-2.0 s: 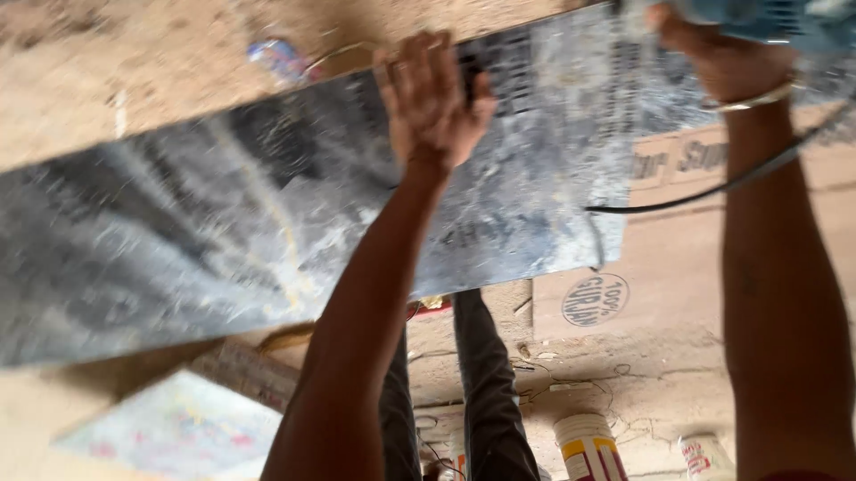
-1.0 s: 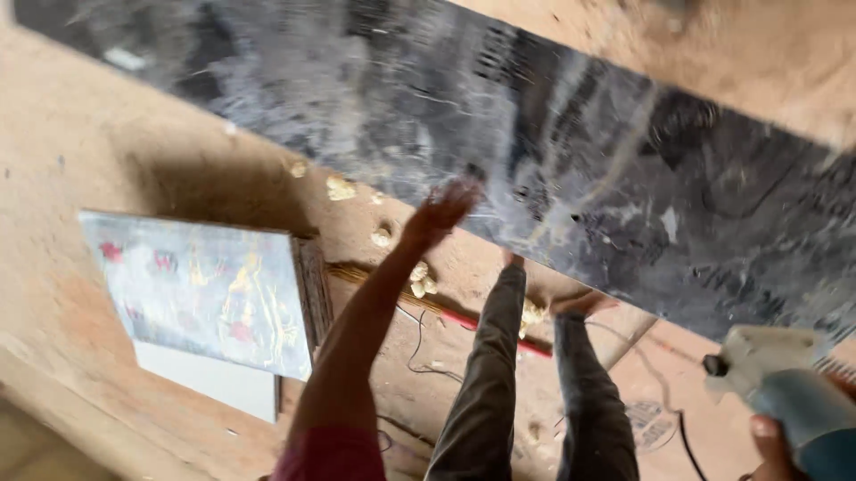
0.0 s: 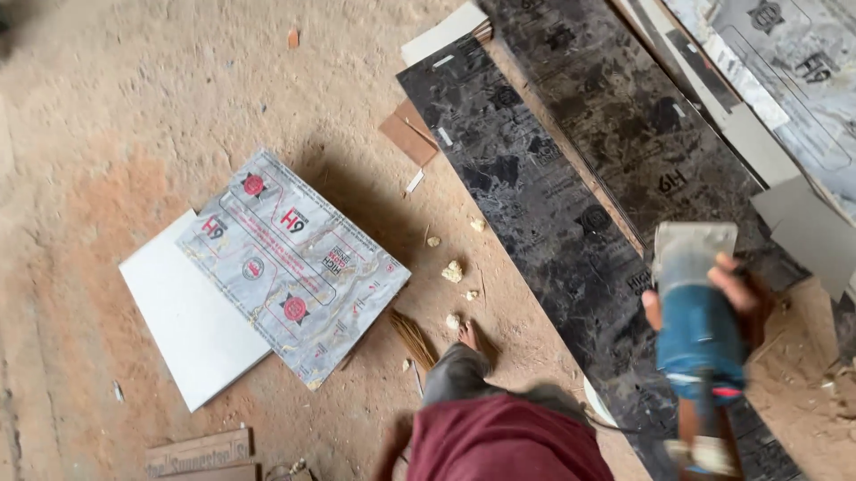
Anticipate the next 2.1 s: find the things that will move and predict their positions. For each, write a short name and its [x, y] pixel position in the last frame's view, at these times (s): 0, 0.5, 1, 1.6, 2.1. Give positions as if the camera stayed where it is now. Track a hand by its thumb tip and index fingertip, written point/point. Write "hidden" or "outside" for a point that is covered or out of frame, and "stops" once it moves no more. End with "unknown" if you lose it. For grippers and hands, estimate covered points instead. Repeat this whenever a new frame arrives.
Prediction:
blue corded trim router: [698, 321] [623, 54] outside outside outside
left hand: [414, 403]/[414, 401] [321, 258]/[327, 259] [320, 100]/[324, 110] outside outside

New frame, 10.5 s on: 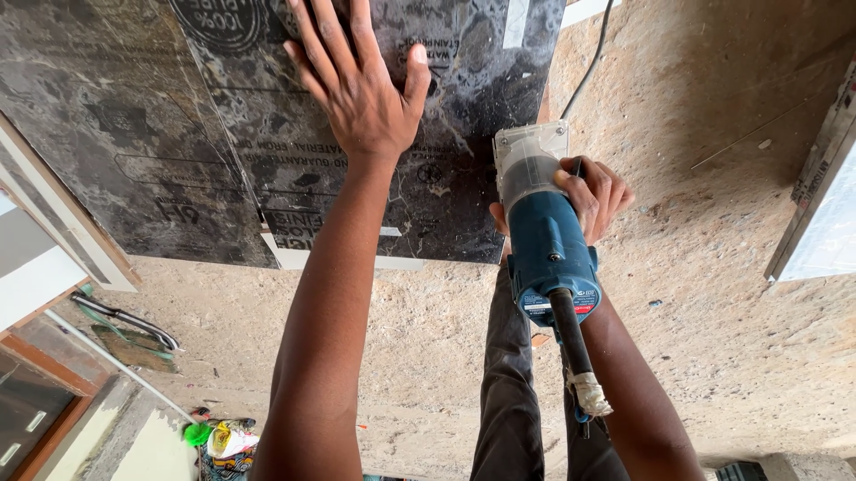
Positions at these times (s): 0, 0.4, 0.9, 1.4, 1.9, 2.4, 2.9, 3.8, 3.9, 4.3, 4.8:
blue corded trim router: [544, 232] [551, 219] [571, 172] [610, 102] [614, 100] [538, 255] [505, 320] [525, 230] [538, 209] [569, 127] [584, 86]
right hand: [536, 191]/[558, 171] [539, 176]/[563, 154] [521, 137]/[589, 106] [520, 83]/[621, 18] [507, 129]/[590, 61] [487, 244]/[537, 199] [474, 310]/[503, 280] [486, 209]/[542, 171] [496, 184]/[555, 143] [516, 105]/[588, 42] [518, 67]/outside

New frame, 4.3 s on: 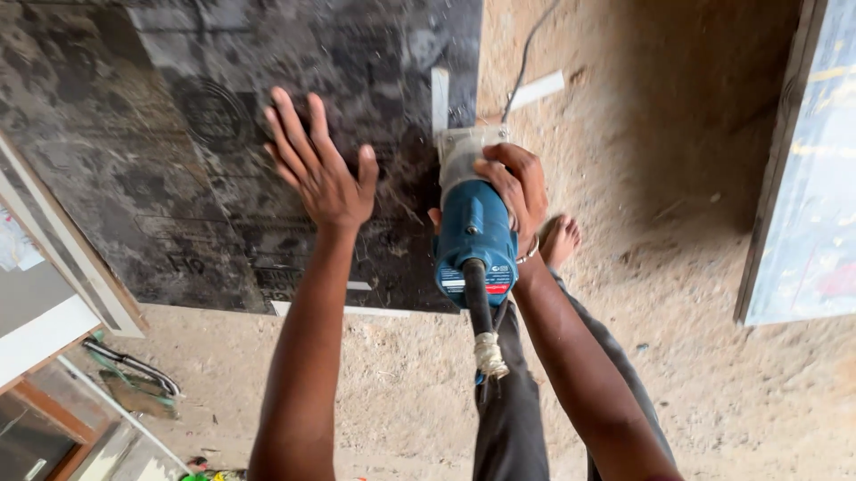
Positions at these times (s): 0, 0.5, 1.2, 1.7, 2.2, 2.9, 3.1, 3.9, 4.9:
blue corded trim router: [473, 220] [477, 193] [467, 179] [453, 151] [470, 144] [465, 127] [449, 120] [439, 80] [431, 2]
left hand: [361, 144]/[309, 99] [359, 136]/[310, 90] [364, 137]/[310, 90] outside outside outside outside outside outside
right hand: [434, 203]/[478, 161] [430, 177]/[476, 121] [434, 166]/[479, 109] [451, 142]/[471, 90] [423, 144]/[474, 92] [424, 140]/[476, 82] [435, 140]/[473, 76] [417, 118]/[476, 37] [410, 65]/outside

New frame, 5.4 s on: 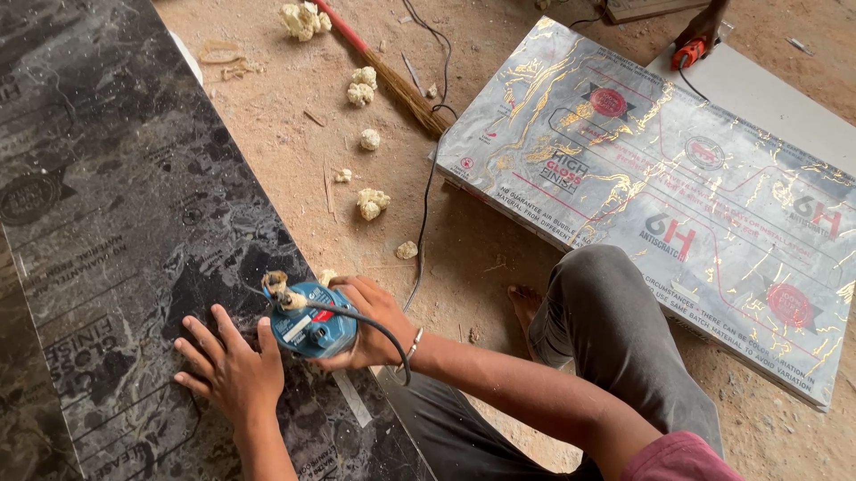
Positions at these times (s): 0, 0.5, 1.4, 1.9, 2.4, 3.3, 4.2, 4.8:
blue corded trim router: [314, 321] [308, 306] [309, 268] [292, 256] [274, 248] [265, 223] [257, 194] [250, 177]
left hand: [263, 321]/[213, 308] [264, 321]/[213, 307] [269, 312]/[218, 301] [267, 315]/[219, 304] [373, 360]/[351, 358] [337, 300]/[325, 310] [336, 292]/[312, 294] [327, 291]/[309, 286]
right hand: [319, 363]/[324, 293] [310, 353]/[316, 278] [295, 312]/[307, 235] [288, 299]/[300, 233] [276, 288]/[294, 234] [264, 266]/[279, 211] [250, 242]/[263, 177] [244, 227]/[259, 166]

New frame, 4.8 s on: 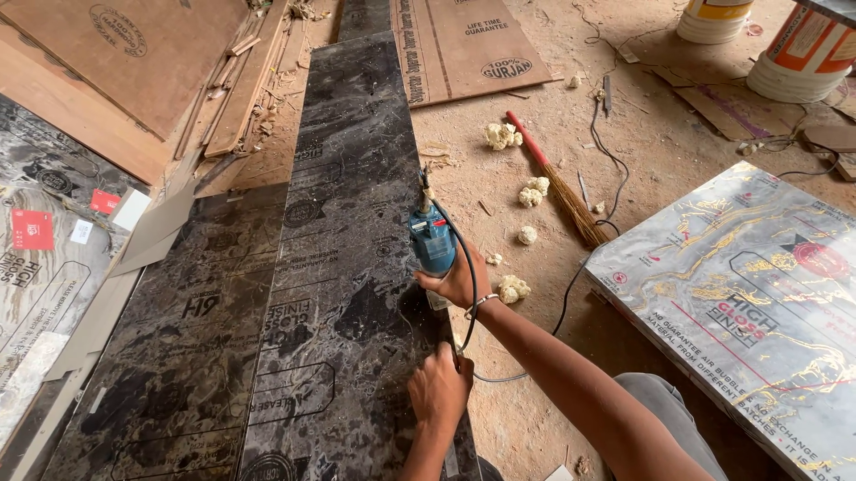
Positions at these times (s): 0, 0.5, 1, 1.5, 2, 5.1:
blue corded trim router: [433, 243] [431, 239] [430, 230] [430, 222] [427, 215] hidden
left hand: [456, 358]/[442, 347] [447, 362]/[441, 349] [463, 362]/[448, 360] [465, 363]/[448, 362] [464, 365]/[451, 371] [465, 368]/[458, 383]
right hand: [415, 279]/[442, 237] [412, 272]/[440, 228] [411, 265]/[437, 220] [412, 256]/[437, 218] [410, 248]/[435, 209] unknown

